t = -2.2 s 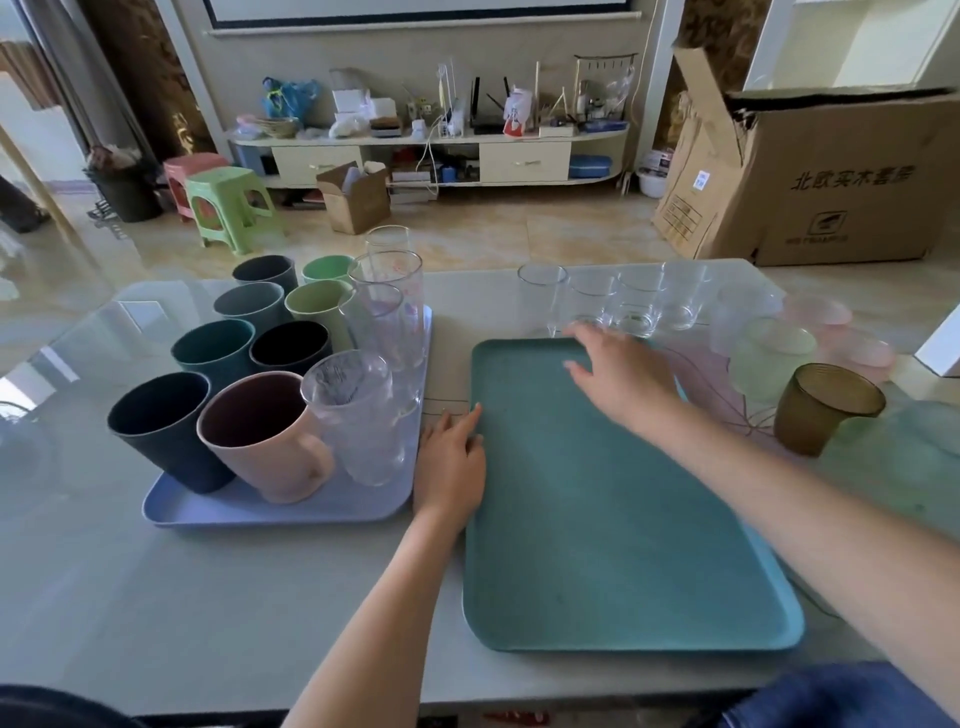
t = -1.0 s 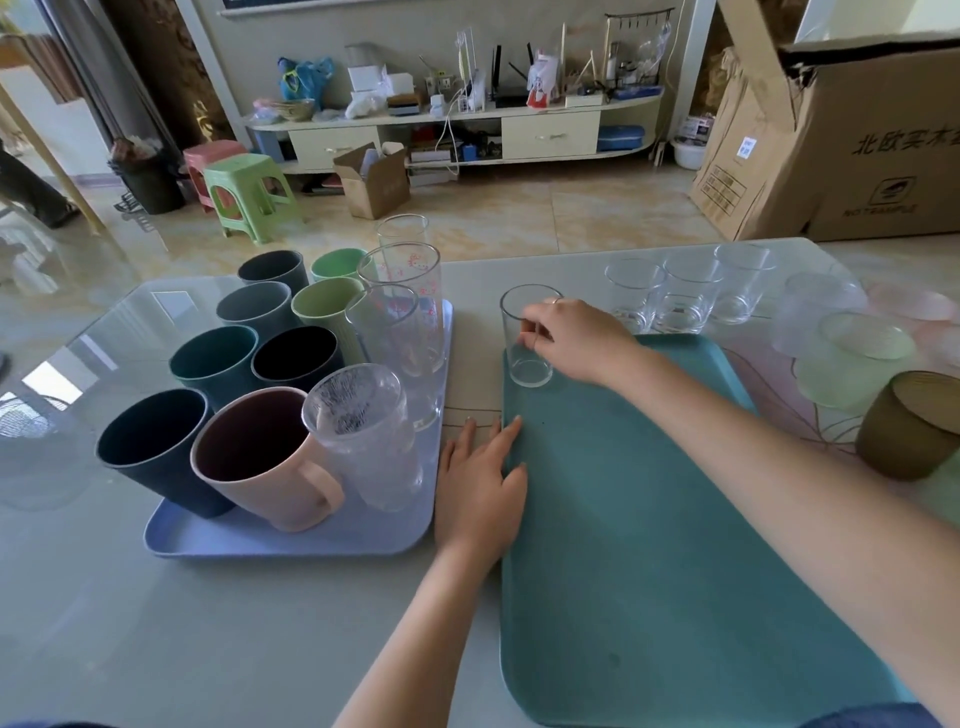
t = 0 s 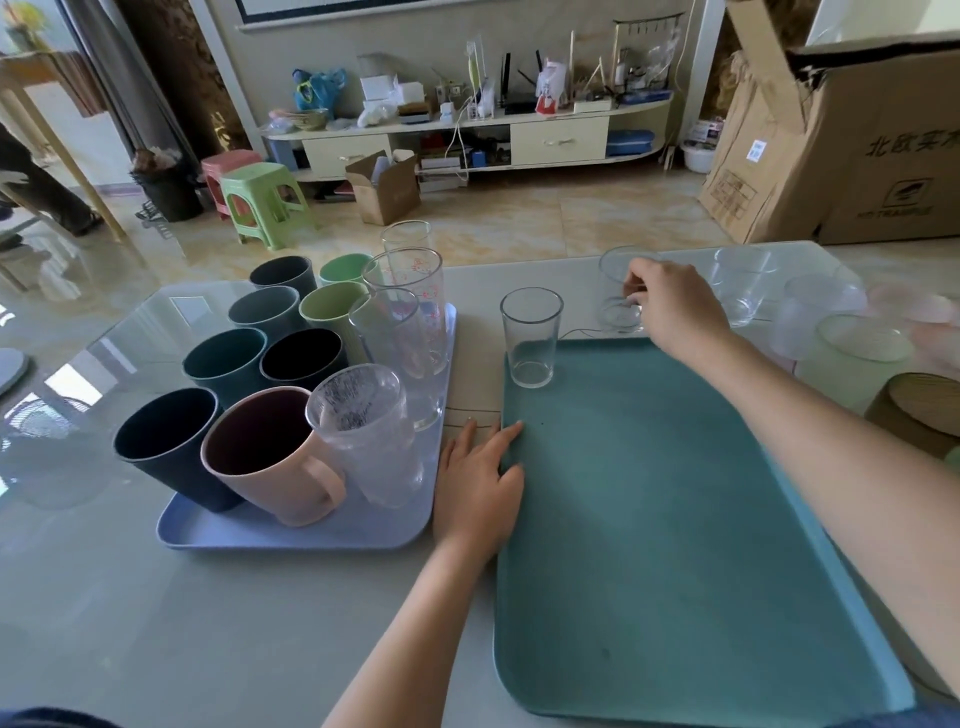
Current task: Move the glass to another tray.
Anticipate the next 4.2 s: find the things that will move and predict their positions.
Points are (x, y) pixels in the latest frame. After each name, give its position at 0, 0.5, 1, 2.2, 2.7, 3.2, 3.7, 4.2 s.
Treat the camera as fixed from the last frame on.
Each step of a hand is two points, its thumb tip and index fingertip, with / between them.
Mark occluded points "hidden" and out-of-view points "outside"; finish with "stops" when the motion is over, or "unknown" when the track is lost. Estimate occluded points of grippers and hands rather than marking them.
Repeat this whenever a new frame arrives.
clear glass: (624, 290) (569, 399) (533, 399) (536, 386) stops
clear glass: (684, 297) (684, 297) (684, 297) (683, 297) (630, 438) (542, 469) (539, 439) (539, 439)
left hand: (510, 463)/(517, 410) (508, 466)/(516, 416) (508, 466)/(510, 425) (499, 456)/(493, 406) (499, 505)/(495, 443) (498, 494)/(502, 452) (493, 485)/(504, 440) (493, 464)/(504, 421)
right hand: (650, 289)/(632, 291) (607, 394)/(587, 399) (564, 395)/(548, 401) (701, 304)/(695, 308) (647, 460)/(644, 459) (569, 492)/(555, 502) (708, 422)/(673, 387) (912, 478)/outside

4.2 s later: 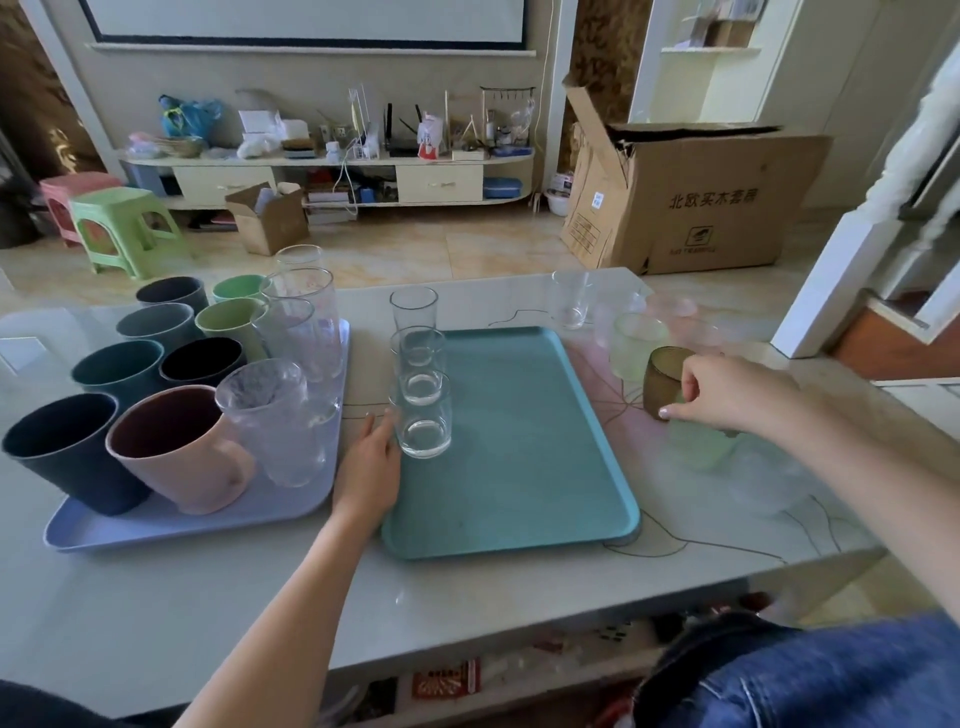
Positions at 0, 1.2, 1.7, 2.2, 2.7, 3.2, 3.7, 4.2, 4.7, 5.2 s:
clear glass: (570, 299) (562, 294) (535, 398) (436, 489) stops
small green textured glass: (638, 345) (638, 345) (638, 345) (638, 345) (638, 345) (619, 344) (481, 312) (467, 325) stops
frosted white textured glass: (617, 315) (617, 315) (617, 315) (617, 315) (617, 315) (617, 315) (617, 315) (617, 315) (612, 316) (597, 319)
right hand: (657, 405)/(693, 401) (585, 285)/(572, 286) (552, 396)/(550, 398) (476, 475)/(453, 492) (586, 331)/(578, 317) (630, 332)/(622, 335) (515, 301)/(495, 319) (492, 324)/(470, 304) (622, 291)/(624, 270) (611, 316)/(605, 314)

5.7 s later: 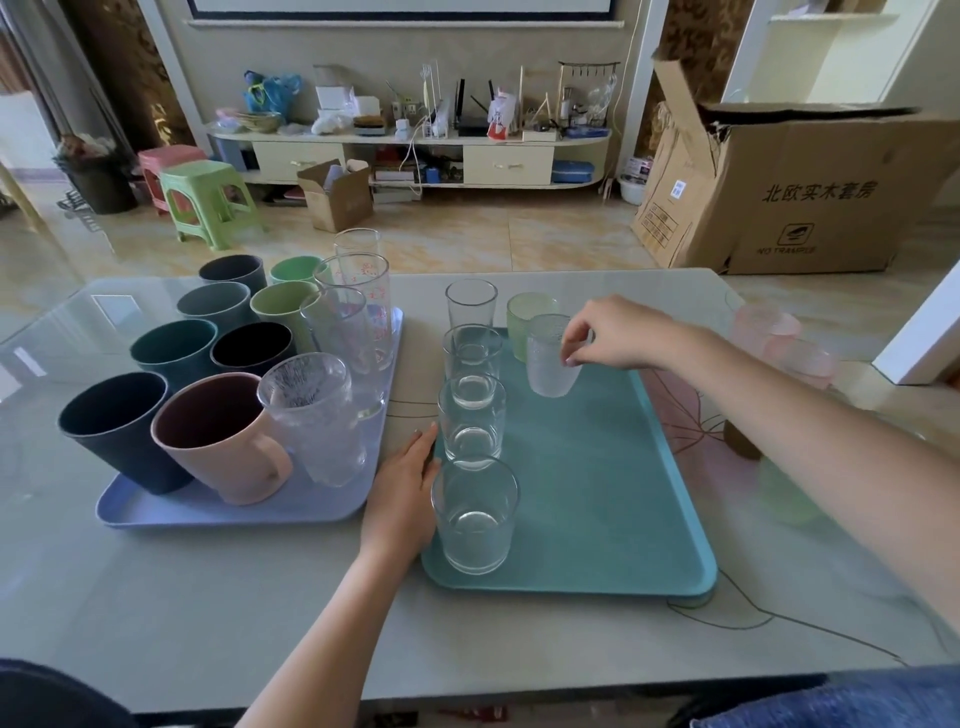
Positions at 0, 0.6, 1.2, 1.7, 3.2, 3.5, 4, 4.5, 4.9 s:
frosted white textured glass: (554, 356) (541, 370) stops
brown textured glass: (742, 435) (742, 435) (774, 430) (585, 411) (544, 424) stops
green textured glass: (792, 488) (792, 488) (792, 488) (792, 488) (695, 469) (559, 516) stops
frosted white textured glass: (873, 558) (873, 558) (873, 558) (873, 558) (873, 558) (873, 558) (873, 558) (903, 561) (790, 494)
left hand: (442, 458)/(439, 423) (445, 462)/(440, 423) (437, 458)/(433, 425) (440, 459)/(436, 424) (443, 471)/(440, 434) (443, 469)/(442, 432) (444, 469)/(441, 433) (446, 477)/(440, 440) (447, 479)/(440, 441)
right hand: (565, 360)/(559, 362) (592, 364)/(572, 335) (737, 402)/(785, 411) (589, 399)/(609, 411) (700, 475)/(702, 473) (600, 552)/(606, 556) (608, 512)/(572, 468) (887, 571)/(931, 575) (789, 499)/(827, 517)

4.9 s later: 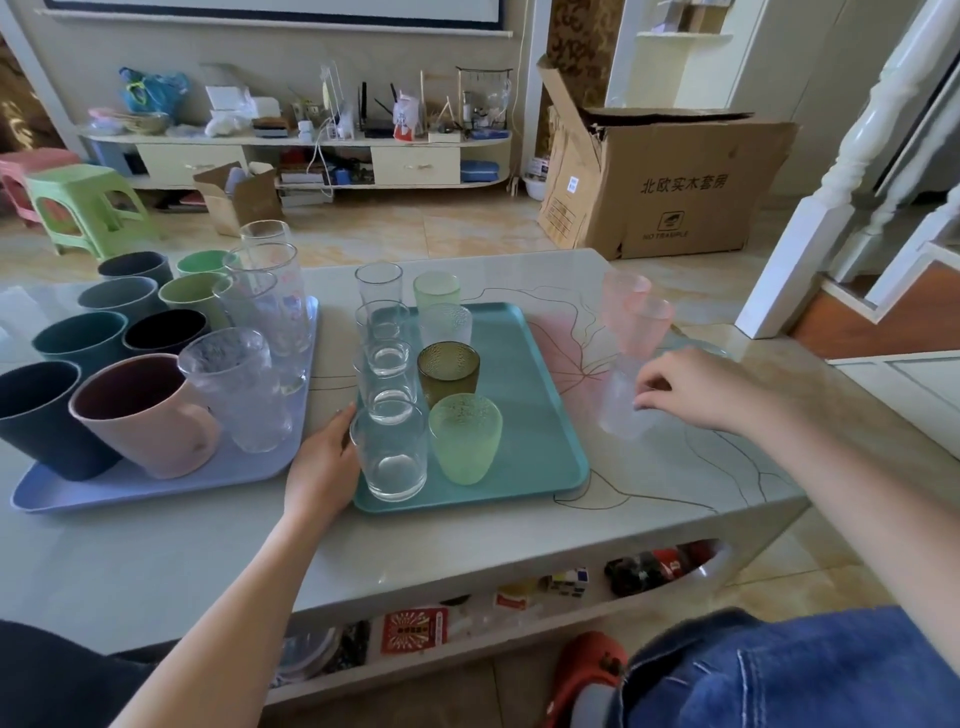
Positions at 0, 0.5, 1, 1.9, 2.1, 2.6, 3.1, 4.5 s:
frosted white textured glass: (630, 398) (503, 286) (487, 294) (495, 293) stops
pink textured glass: (624, 302) (624, 302) (624, 302) (613, 306) (600, 302) (563, 291) (497, 327) (505, 326)
right hand: (632, 404)/(657, 412) (519, 291)/(519, 296) (501, 298)/(501, 302) (607, 291)/(615, 278) (612, 295)/(609, 296) (580, 261)/(568, 257) (508, 319)/(501, 313) (625, 313)/(632, 296)

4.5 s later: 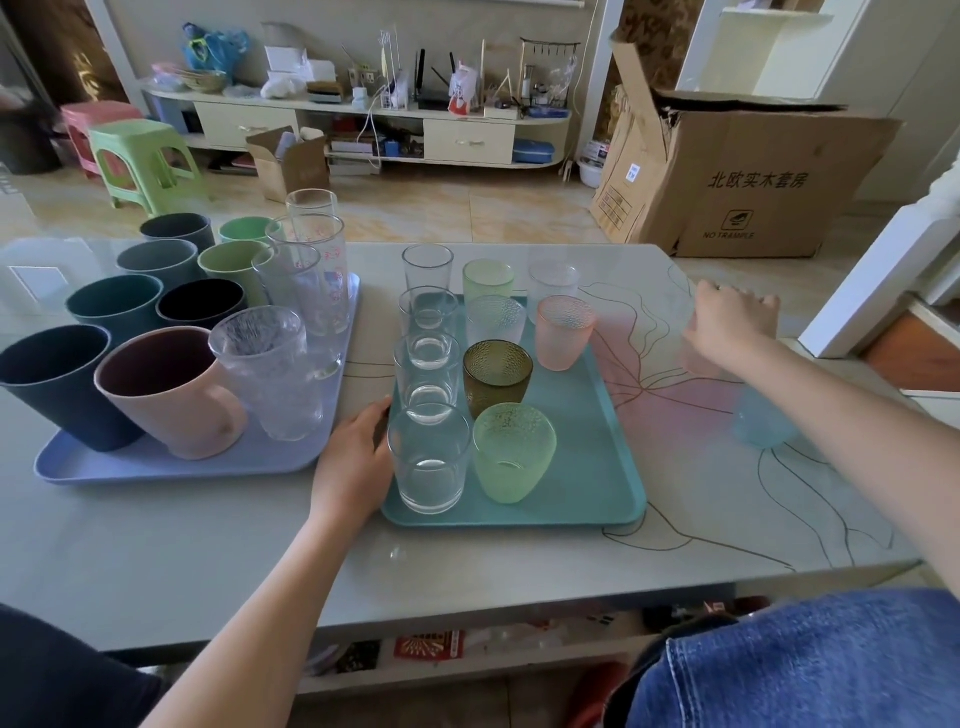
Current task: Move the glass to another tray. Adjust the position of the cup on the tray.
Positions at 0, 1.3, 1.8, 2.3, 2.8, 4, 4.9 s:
pink textured glass: (708, 347) (571, 379) (621, 347) stops
blue textured glass: (765, 417) (765, 417) (776, 401) (638, 413) (586, 453) (631, 407) (631, 407)
teal tray: (509, 407) (509, 407) (509, 407) (509, 407) (509, 407) (555, 373) (559, 375)
left hand: (400, 422)/(395, 393) (400, 423)/(396, 393) (402, 424)/(396, 391) (399, 423)/(397, 391) (399, 420)/(396, 390) (437, 376)/(454, 348) (464, 251)/(486, 260)
right hand: (699, 323)/(708, 304) (590, 405)/(559, 323) (731, 428)/(740, 397) (673, 408)/(630, 433) (609, 479)/(584, 510) (645, 403)/(654, 417) (670, 241)/(640, 254)

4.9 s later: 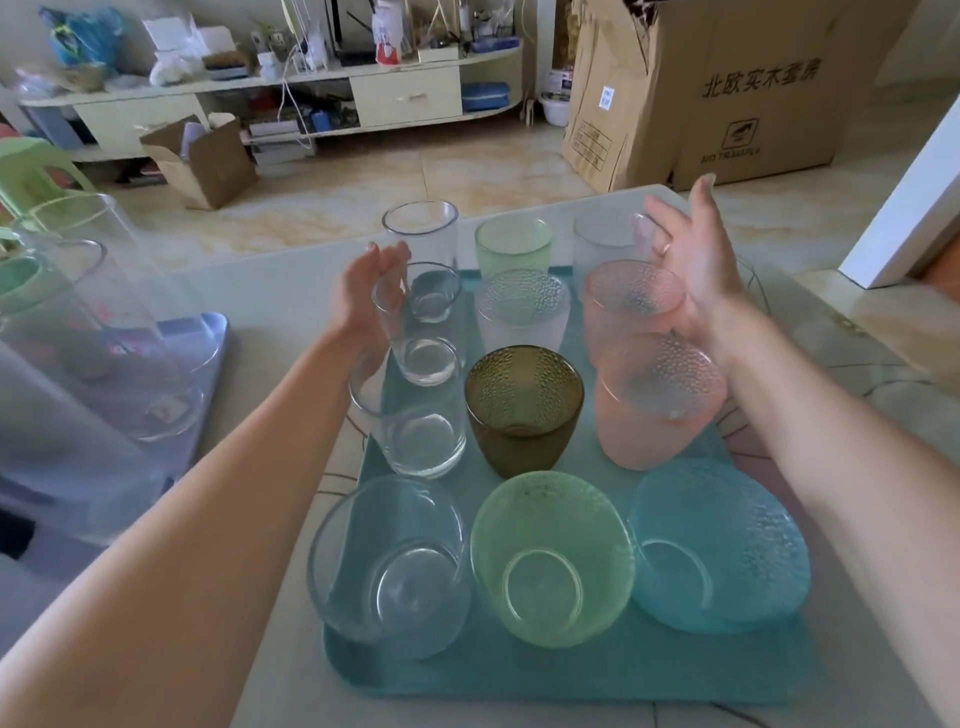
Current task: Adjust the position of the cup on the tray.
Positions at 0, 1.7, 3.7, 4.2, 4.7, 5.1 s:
clear glass: (396, 567) (396, 567) hidden (425, 494) stops
brown textured glass: (523, 410) (523, 410) (523, 410) (523, 410) (524, 399) (542, 402)
green textured glass: (552, 558) (552, 558) (545, 511) (548, 518) stops
blue textured glass: (714, 546) (714, 546) (709, 537) (756, 661) stops
left hand: (375, 249)/(412, 258) (453, 221)/(476, 249) unknown
right hand: (707, 174)/(651, 203) (611, 187)/(541, 253) (711, 509)/(771, 473) (731, 494)/(787, 414) (552, 412)/(527, 413) (577, 405)/(544, 372)

